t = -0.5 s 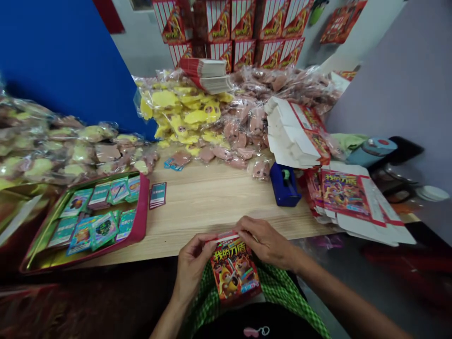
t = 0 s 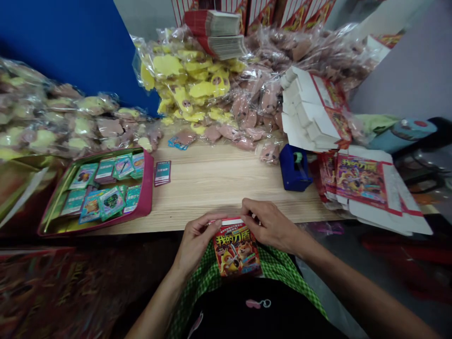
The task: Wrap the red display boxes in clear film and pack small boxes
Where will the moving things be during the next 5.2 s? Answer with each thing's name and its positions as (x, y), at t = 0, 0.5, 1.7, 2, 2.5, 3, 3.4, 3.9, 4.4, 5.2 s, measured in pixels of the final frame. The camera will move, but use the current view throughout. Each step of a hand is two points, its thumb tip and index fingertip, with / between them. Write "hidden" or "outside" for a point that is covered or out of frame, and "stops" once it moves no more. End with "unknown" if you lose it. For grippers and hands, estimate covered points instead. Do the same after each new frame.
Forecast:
small red printed box: (235, 250) (223, 224) (234, 178) (230, 177) (231, 178) (204, 180) (206, 189) (207, 193) (201, 202) (229, 189)
pink toy in clear bag: (268, 151) (268, 151) (268, 151) (268, 151) (268, 151) (268, 151) (260, 161) (253, 172) (241, 191) hidden
left hand: (222, 220)/(226, 217) (206, 212)/(207, 200) (225, 187)/(236, 178) (223, 186)/(226, 182) (229, 184)/(233, 177) (183, 169)/(178, 167) (212, 204)/(212, 185) (223, 202)/(223, 176) (225, 212)/(224, 167) (173, 168)/(168, 161)
right hand: (244, 216)/(246, 222) (275, 198)/(262, 188) (260, 192)/(255, 201) (232, 182)/(231, 155) (232, 185)/(245, 154) (246, 177)/(242, 153) (264, 178)/(253, 171) (254, 178)/(256, 173) (251, 190)/(248, 191) unknown

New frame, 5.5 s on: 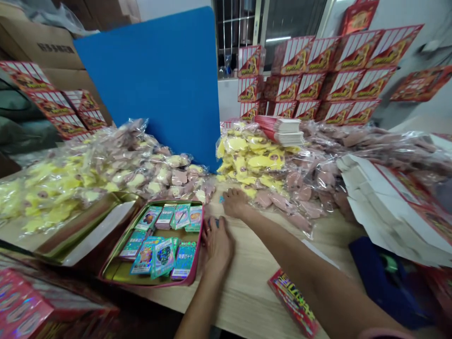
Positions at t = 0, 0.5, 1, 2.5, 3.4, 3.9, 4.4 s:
small red printed box: (295, 299) (295, 299) (295, 299) (295, 299) (312, 277) (314, 290) (317, 295)
small stack of blue cards: (223, 199) (232, 245) (237, 247) (240, 252) stops
small stack of green cards with dark red border: (215, 224) (214, 255) (221, 270) (213, 267) stops
left hand: (220, 231)/(221, 219) (218, 262)/(222, 247) (223, 281)/(223, 255) (287, 252)/(269, 241) unknown
right hand: (220, 206)/(222, 197) (241, 248)/(233, 232) (247, 278)/(239, 256) (307, 239)/(301, 242) (357, 288)/(348, 273) (361, 298)/(355, 285) (366, 308)/(355, 308)

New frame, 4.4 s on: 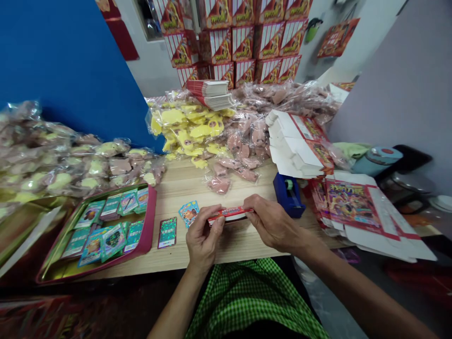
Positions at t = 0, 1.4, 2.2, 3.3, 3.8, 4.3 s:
small red printed box: (230, 219) (242, 219) (249, 215) (207, 198) (102, 187) (115, 179)
small red printed box: (352, 204) (352, 204) (352, 204) hidden hidden (267, 220)
left hand: (222, 219)/(222, 209) (236, 223)/(246, 219) (242, 228)/(247, 227) (184, 195)/(183, 186) (81, 191)/(84, 193) (194, 204)/(187, 194)
right hand: (249, 213)/(244, 216) (297, 209)/(301, 215) (257, 229)/(248, 203) unknown

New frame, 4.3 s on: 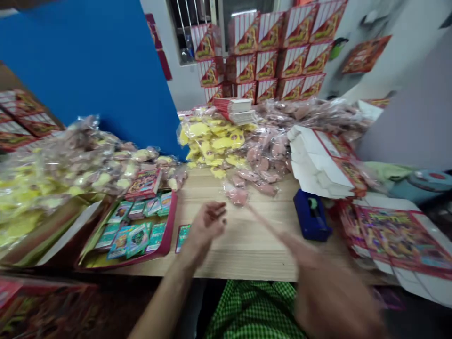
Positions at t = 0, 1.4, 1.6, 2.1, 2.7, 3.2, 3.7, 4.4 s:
small red printed box: (290, 240) (267, 297) (263, 300) (257, 310) (251, 314) (259, 233) (258, 232) (266, 238)
left hand: (220, 214)/(211, 203) (243, 254)/(245, 254) (243, 255)/(235, 243) (245, 278)/(240, 262) (240, 293)/(242, 280) (251, 240)/(265, 232) (250, 241)/(258, 233) (257, 252)/(268, 241)
right hand: (275, 276)/(266, 247) (273, 248)/(277, 266) (273, 252)/(265, 237) (266, 275)/(267, 277) (265, 286)/(257, 287) (321, 223)/(327, 229) (324, 244)/(331, 255) (268, 247)/(263, 212)

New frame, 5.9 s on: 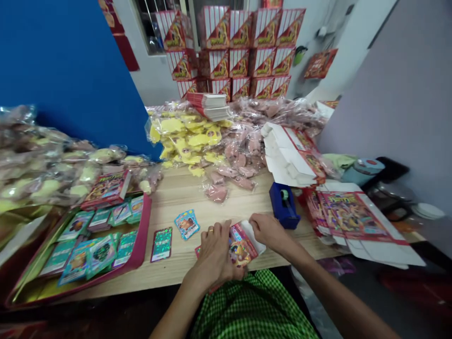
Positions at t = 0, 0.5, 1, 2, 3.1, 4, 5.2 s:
small red printed box: (237, 247) (233, 243) (235, 240) (236, 233) (244, 249) (243, 248) (232, 224)
pink toy in clear bag: (244, 183) (241, 187) (243, 197) hidden hidden hidden hidden
small stack of green cards with dark red border: (162, 244) (162, 244) (162, 244) (162, 244) (168, 238) (172, 245) (172, 245)
left hand: (240, 270)/(231, 230) (241, 264)/(230, 229) (245, 261)/(228, 228) (251, 256)/(225, 214) (162, 240)/(165, 240) (246, 230)/(242, 216) (215, 226)/(211, 213)
right hand: (254, 221)/(249, 222) (242, 199)/(245, 194) (243, 199)/(248, 198) (275, 203)/(267, 208) (196, 225)/(192, 219) (267, 190)/(257, 184) (261, 223)/(250, 214)

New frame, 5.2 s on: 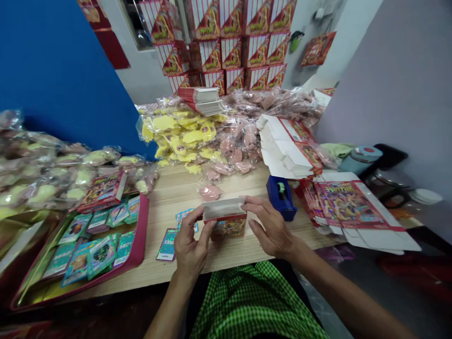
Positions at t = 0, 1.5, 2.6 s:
small red printed box: (226, 220) (231, 229) (248, 222)
left hand: (209, 223)/(204, 211) (214, 227)/(225, 218) (242, 231)/(250, 224)
right hand: (254, 218)/(242, 209) (253, 223)/(242, 227) (287, 203)/(291, 208)

